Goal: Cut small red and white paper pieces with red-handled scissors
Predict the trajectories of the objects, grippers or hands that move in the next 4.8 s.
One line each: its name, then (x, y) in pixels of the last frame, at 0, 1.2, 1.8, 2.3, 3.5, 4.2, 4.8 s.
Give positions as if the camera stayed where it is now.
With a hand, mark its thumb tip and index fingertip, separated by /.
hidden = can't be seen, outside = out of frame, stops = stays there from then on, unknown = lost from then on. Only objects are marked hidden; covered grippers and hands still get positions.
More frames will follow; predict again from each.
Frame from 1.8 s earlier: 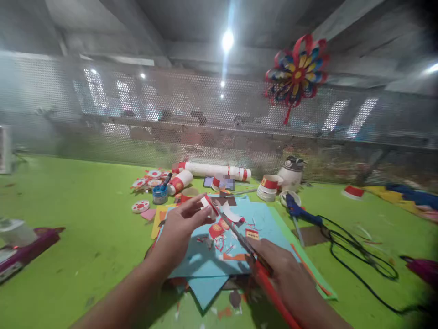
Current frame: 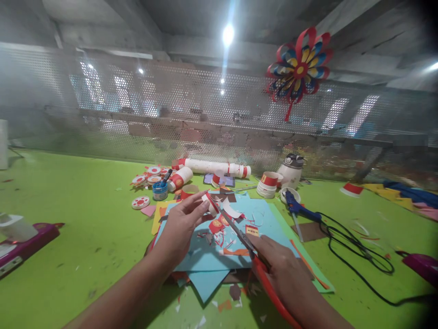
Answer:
right hand: (253, 259)/(239, 240) (250, 262)/(238, 250) (250, 260)/(237, 248) (250, 260)/(236, 248) (252, 263)/(237, 246) (250, 262)/(236, 247) (250, 261)/(237, 256)

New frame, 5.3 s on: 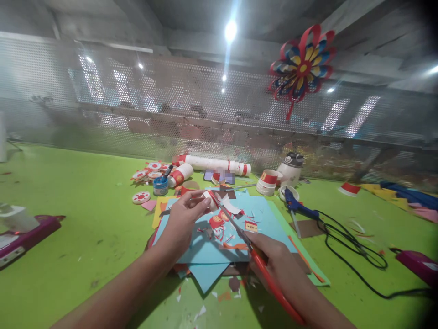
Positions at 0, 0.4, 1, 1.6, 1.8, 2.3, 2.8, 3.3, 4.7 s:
right hand: (247, 253)/(234, 240) (251, 255)/(235, 244) (249, 255)/(235, 241) (251, 257)/(236, 251) (251, 257)/(236, 242) (253, 258)/(237, 250) stops

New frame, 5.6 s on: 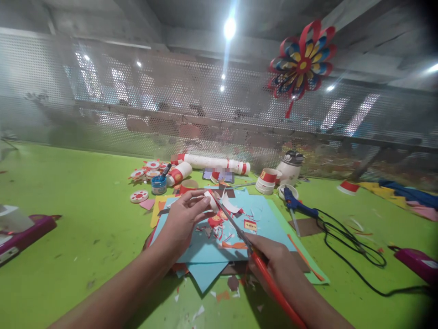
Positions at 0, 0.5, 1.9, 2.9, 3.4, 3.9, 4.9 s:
right hand: (253, 257)/(238, 253) (247, 254)/(234, 244) (249, 254)/(232, 242) (249, 253)/(232, 239) (249, 254)/(234, 247) (247, 255)/(233, 244) (250, 258)/(236, 252)

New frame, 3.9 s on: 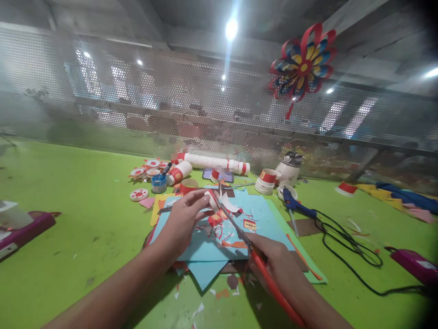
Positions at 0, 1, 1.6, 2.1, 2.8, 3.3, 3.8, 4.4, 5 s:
right hand: (247, 253)/(233, 243) (250, 256)/(235, 251) (248, 252)/(232, 239) (246, 254)/(229, 245) (247, 253)/(232, 241) (253, 258)/(237, 252) (253, 254)/(234, 241) (252, 258)/(236, 255) (251, 255)/(235, 247)

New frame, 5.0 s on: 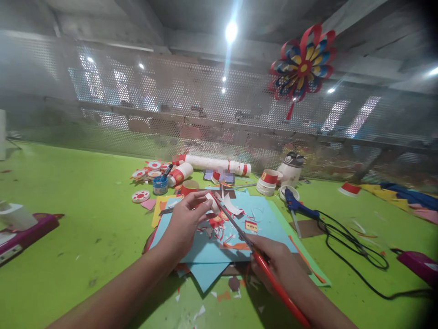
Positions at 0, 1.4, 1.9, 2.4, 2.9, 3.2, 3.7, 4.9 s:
right hand: (253, 257)/(236, 249) (253, 259)/(239, 259) (253, 258)/(236, 251) (249, 256)/(236, 250) (252, 256)/(236, 246) (254, 258)/(235, 243) (258, 261)/(236, 249) (251, 261)/(241, 262)

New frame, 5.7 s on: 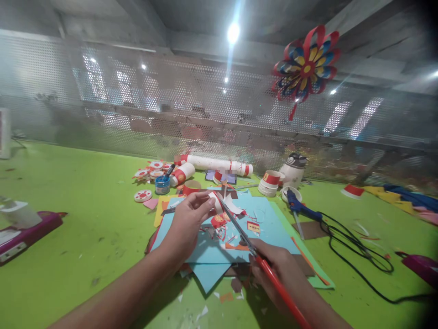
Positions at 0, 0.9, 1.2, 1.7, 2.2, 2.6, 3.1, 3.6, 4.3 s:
right hand: (251, 262)/(243, 262) (256, 263)/(244, 263) (253, 261)/(239, 256) (257, 266)/(238, 261) (248, 266)/(239, 252) (256, 263)/(242, 263) (254, 262)/(238, 255) (253, 263)/(241, 265) (253, 259)/(238, 245)

